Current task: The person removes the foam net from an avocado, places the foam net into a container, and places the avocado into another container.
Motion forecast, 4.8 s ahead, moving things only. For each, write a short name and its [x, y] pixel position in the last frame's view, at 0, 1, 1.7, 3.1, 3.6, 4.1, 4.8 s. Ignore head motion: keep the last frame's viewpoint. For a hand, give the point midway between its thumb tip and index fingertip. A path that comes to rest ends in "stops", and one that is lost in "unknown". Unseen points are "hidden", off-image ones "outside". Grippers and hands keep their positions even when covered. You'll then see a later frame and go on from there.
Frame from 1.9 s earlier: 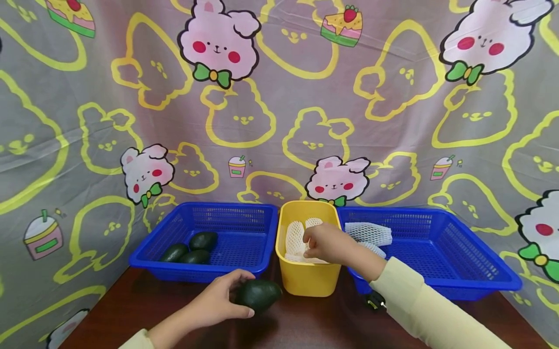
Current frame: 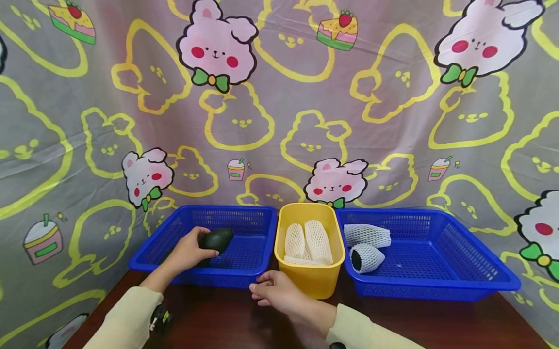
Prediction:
dark green avocado: [216, 240] [224, 251] [225, 257] [224, 261] stops
left hand: [213, 243] [221, 256] [221, 261] [223, 259] [223, 255] [224, 250] [234, 246]
right hand: [252, 286] [254, 271] [252, 271] [254, 272] [257, 278] [265, 279] [286, 274]

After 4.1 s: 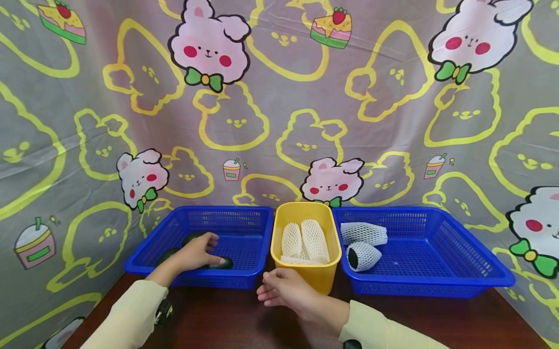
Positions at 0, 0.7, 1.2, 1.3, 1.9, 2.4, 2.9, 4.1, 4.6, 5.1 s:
left hand: [220, 251] [230, 247] [244, 255] [247, 257] [272, 279] [305, 302] [335, 309] [359, 286] stops
right hand: [261, 280] [282, 274] [305, 261] [310, 258] [343, 236] [358, 232] [361, 235] [364, 248] [359, 254] [354, 255]

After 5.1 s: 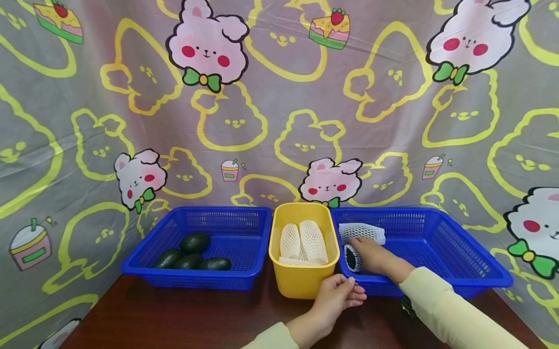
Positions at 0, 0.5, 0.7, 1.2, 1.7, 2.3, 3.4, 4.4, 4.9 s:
dark green avocado: [358, 257] [358, 258] [357, 259] [360, 258] [366, 252] [370, 243] [355, 260] [320, 310] [307, 320]
white foam net sleeve: [356, 257] [356, 258] [356, 259] [359, 259] [368, 254] [371, 247] [358, 263] [321, 313] [305, 323]
left hand: [356, 284] [356, 283] [356, 283] [356, 284] [356, 284] [357, 286] [335, 298] [289, 297] [280, 306]
right hand: [352, 255] [351, 257] [352, 257] [357, 258] [364, 253] [366, 245] [352, 261] [323, 317] [313, 326]

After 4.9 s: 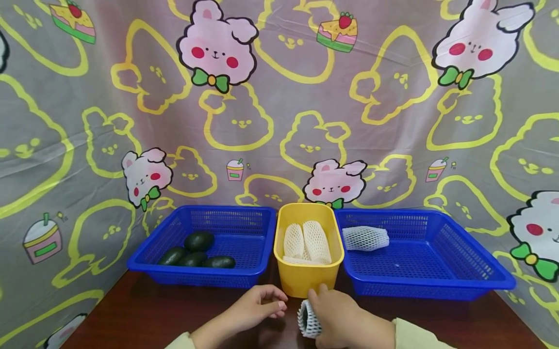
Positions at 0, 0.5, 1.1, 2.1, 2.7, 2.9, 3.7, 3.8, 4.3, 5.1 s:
dark green avocado: [313, 318] [308, 317] [310, 315] [315, 314] [314, 313] [314, 314] [313, 313] [312, 313] [307, 312] [293, 311]
left hand: [285, 304] [285, 311] [296, 314] [298, 314] [298, 311] [299, 308] [305, 315] [305, 316] [303, 316] [289, 312]

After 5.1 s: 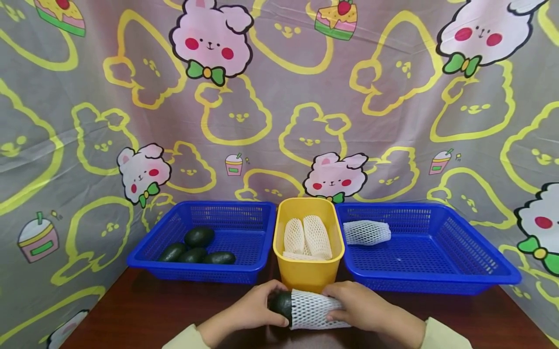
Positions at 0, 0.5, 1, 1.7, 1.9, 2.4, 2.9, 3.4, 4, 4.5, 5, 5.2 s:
dark green avocado: [293, 307] [290, 309] [290, 310] [278, 305] [273, 302] [264, 299] [261, 296] [259, 298] [260, 298] [259, 298] [258, 294] [255, 290]
white foam net sleeve: [316, 310] [316, 313] [314, 314] [324, 303] [325, 301] [323, 259] [302, 222] [295, 223] [291, 228] stops
left hand: [288, 309] [288, 311] [288, 312] [275, 308] [271, 305] [261, 301] [258, 300] [257, 301] [257, 300] [257, 300] [256, 296] [253, 291]
right hand: [324, 313] [321, 313] [319, 315] [328, 305] [328, 301] [325, 255] [307, 224] [298, 224] [294, 230] [298, 227] [300, 217] [300, 212]

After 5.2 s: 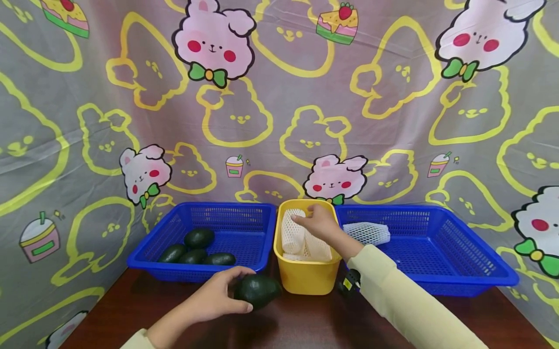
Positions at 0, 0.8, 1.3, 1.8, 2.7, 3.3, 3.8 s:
dark green avocado: [256, 291] [230, 246] [222, 230] [220, 227] [224, 232] [224, 238] [225, 241]
left hand: [254, 291] [227, 248] [221, 233] [218, 229] [223, 234] [223, 241] [222, 244]
right hand: [301, 214] [278, 237] [265, 257] [255, 279] [253, 274] stops

